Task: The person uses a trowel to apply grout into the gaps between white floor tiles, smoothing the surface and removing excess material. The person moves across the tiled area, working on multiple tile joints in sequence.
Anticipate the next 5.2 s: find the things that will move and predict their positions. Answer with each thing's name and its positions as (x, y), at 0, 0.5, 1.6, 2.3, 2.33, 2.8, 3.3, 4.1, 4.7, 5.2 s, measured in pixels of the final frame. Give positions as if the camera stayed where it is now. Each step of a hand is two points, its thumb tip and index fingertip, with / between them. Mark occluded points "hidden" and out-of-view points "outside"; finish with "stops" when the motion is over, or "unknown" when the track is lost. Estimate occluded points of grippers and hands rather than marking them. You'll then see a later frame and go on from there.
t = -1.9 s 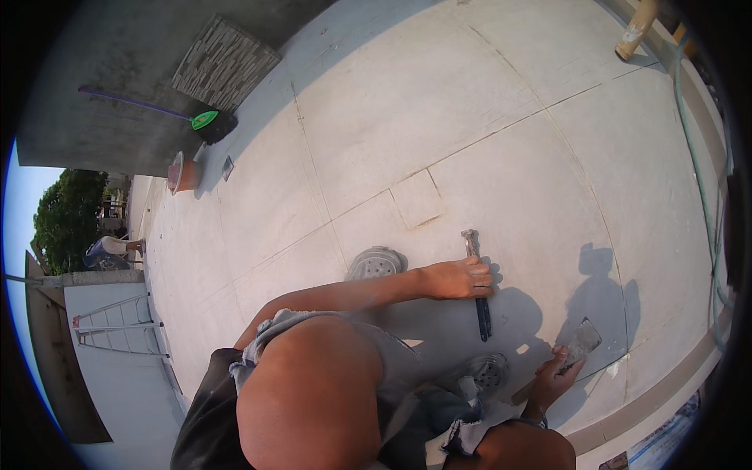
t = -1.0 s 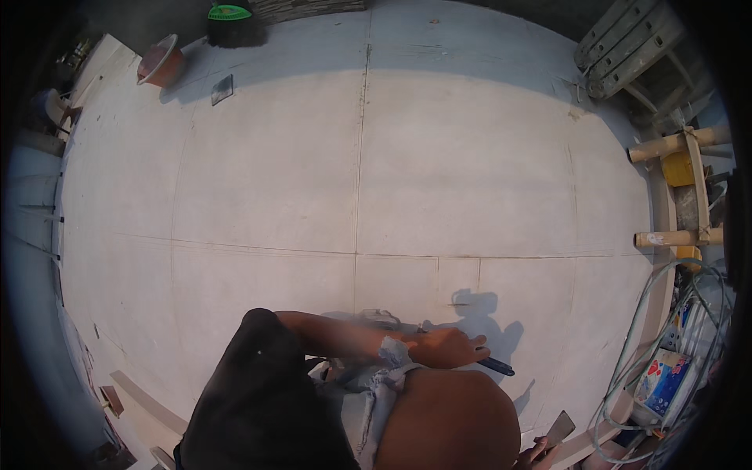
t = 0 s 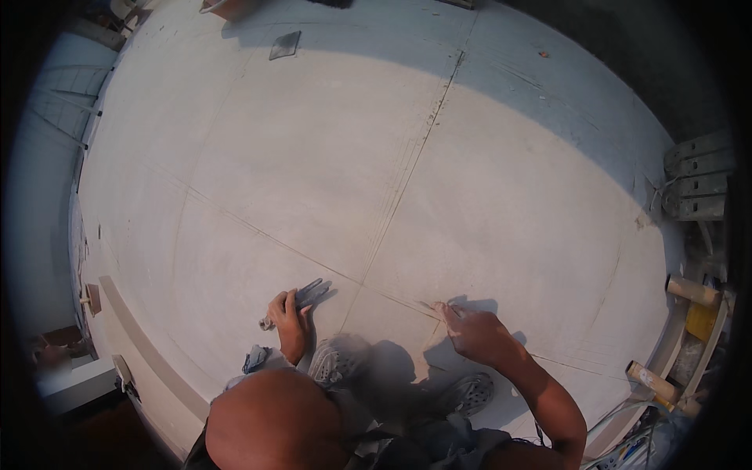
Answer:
putty knife trowel with wooden handle: (452, 315) (426, 300) (478, 336) (440, 322) (465, 329) (587, 375) (547, 364) (611, 313) (585, 328) (587, 333)
left hand: (308, 306)/(294, 290) (313, 297)/(300, 282) (355, 303)/(357, 275) (338, 298)/(347, 273) (337, 299)/(343, 273) (351, 308)/(349, 281) (348, 306)/(347, 281) (344, 307)/(345, 284) (340, 301)/(336, 275) (397, 287)/(385, 252)
right hand: (454, 325)/(438, 302) (435, 311)/(422, 285) (484, 353)/(472, 329) (447, 333)/(434, 311) (469, 342)/(458, 321) (577, 384)/(583, 368) (545, 373)/(540, 358) (606, 318)/(616, 302) (577, 342)/(589, 322) (582, 342)/(592, 321)

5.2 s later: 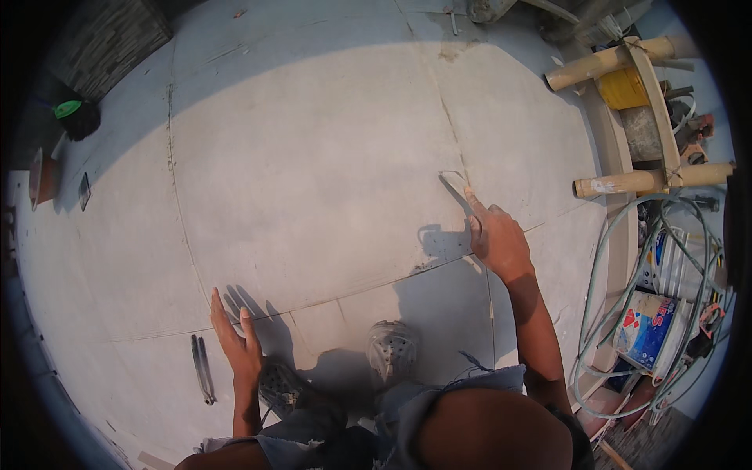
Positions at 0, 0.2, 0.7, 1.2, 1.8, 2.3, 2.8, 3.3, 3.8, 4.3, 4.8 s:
putty knife trowel with wooden handle: (474, 204) (477, 192) (479, 206) (476, 186) (477, 170) (471, 148) (466, 156) (464, 138) (461, 121) (436, 62) (438, 29)
left hand: (241, 310)/(214, 290) (251, 290)/(217, 260) (261, 298)/(227, 243) (264, 299)/(229, 245) stops
right hand: (475, 217)/(470, 188) (481, 212)/(477, 183) (482, 218)/(478, 194) (481, 205)/(476, 178) (481, 186)/(474, 160) (476, 171)/(470, 144) (470, 168)/(465, 143) (466, 154)/(461, 129) (467, 138)/(459, 115) (438, 72)/(431, 56) (425, 23)/(432, 28)

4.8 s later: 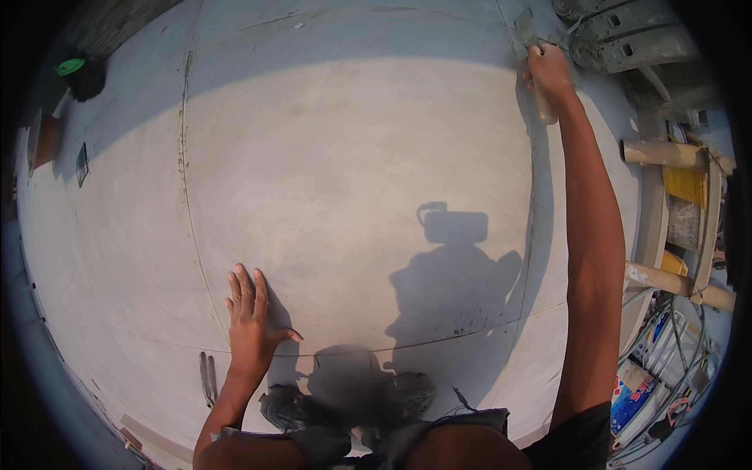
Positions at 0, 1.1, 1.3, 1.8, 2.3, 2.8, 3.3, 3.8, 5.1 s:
putty knife trowel with wooden handle: (535, 56) (550, 157) (547, 203) (526, 311) (537, 329) (546, 88) (549, 57) (556, 148) (495, 415)
left hand: (291, 339)/(255, 270) (291, 327)/(258, 261) (293, 318)/(257, 256) (296, 305)/(257, 244) (293, 317)/(257, 251) (290, 333)/(258, 261) (292, 340)/(261, 267) (293, 323)/(263, 255) (284, 312)/(255, 264)
right hand: (524, 46)/(527, 52) (546, 151)/(552, 137) (545, 210)/(553, 193) (525, 318)/(533, 303) (539, 322)/(545, 315) (532, 62)/(542, 61) (532, 53)/(537, 41) (545, 144)/(557, 138) (501, 391)/(508, 389)

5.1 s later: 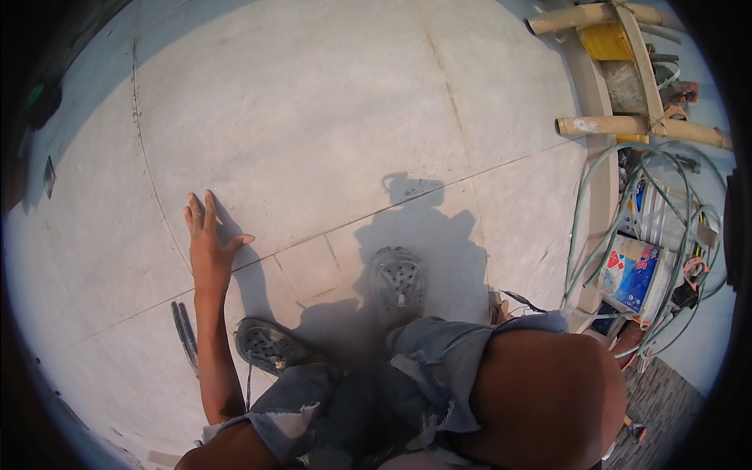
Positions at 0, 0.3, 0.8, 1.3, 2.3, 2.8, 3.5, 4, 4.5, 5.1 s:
putty knife trowel with wooden handle: (498, 313) (504, 324) (496, 201) (424, 220) (416, 171) (332, 238) (541, 192) (554, 333) (483, 232) (474, 206)
left hand: (243, 241)/(206, 192) (242, 242)/(206, 192) (240, 243)/(204, 191) (246, 240)/(210, 191) (251, 236)/(211, 192) (215, 236)/(203, 214) (217, 225)/(214, 202) (427, 226)/(448, 207) (386, 293)/(416, 234) (387, 298)/(418, 234)
right hand: (494, 284)/(500, 281) (501, 304)/(505, 300) (500, 186)/(500, 181) (431, 196)/(429, 194) (405, 206)/(413, 185) (363, 247)/(335, 227) (519, 206)/(527, 202) (543, 338)/(546, 332) (480, 249)/(488, 231) (473, 220)/(479, 203)

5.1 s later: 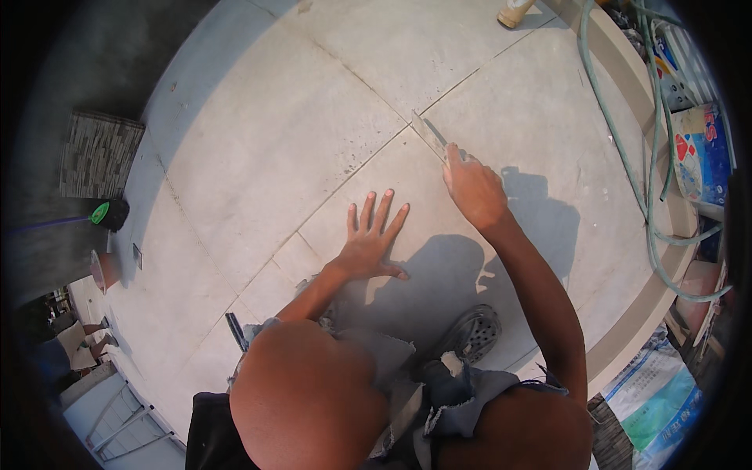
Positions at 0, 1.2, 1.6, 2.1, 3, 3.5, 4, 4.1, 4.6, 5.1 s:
putty knife trowel with wooden handle: (447, 154) (588, 357) (534, 301) (548, 325) (572, 367) (477, 234) (551, 233) (559, 255) (559, 301) (546, 304)
left hand: (401, 281)/(406, 207) (379, 271)/(384, 203) (378, 275)/(386, 203) (382, 278)/(385, 206) (382, 276)/(385, 204) (420, 237)/(415, 192) (572, 226)/(542, 229) (579, 254)/(547, 250) (566, 308)/(551, 297) (555, 310)/(547, 297)
right hand: (449, 169)/(454, 149) (572, 360)/(583, 356) (528, 317)/(539, 301) (543, 333)/(551, 321) (565, 375)/(574, 363) (455, 278)/(475, 246) (490, 296)/(488, 287) (490, 314)/(491, 304) (495, 339)/(505, 336) (497, 340)/(506, 337)

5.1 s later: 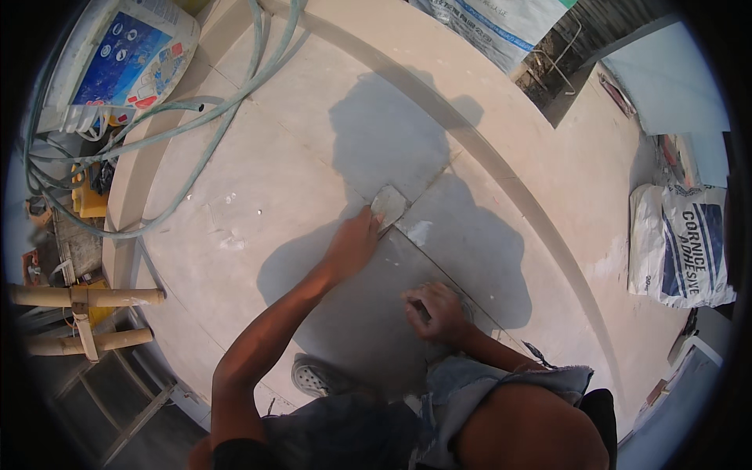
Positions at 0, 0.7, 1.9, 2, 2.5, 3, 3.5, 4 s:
putty knife trowel with wooden handle: (374, 228) (401, 195) (411, 186) (419, 174) (423, 173) (418, 189) (420, 191) (415, 198)
left hand: (379, 215)/(370, 221) (414, 177)/(403, 192) (421, 173)/(407, 183) (430, 165)/(416, 174) (434, 161)/(421, 171) (438, 161)/(427, 183) (442, 160)/(435, 181) (438, 166)/(429, 184)

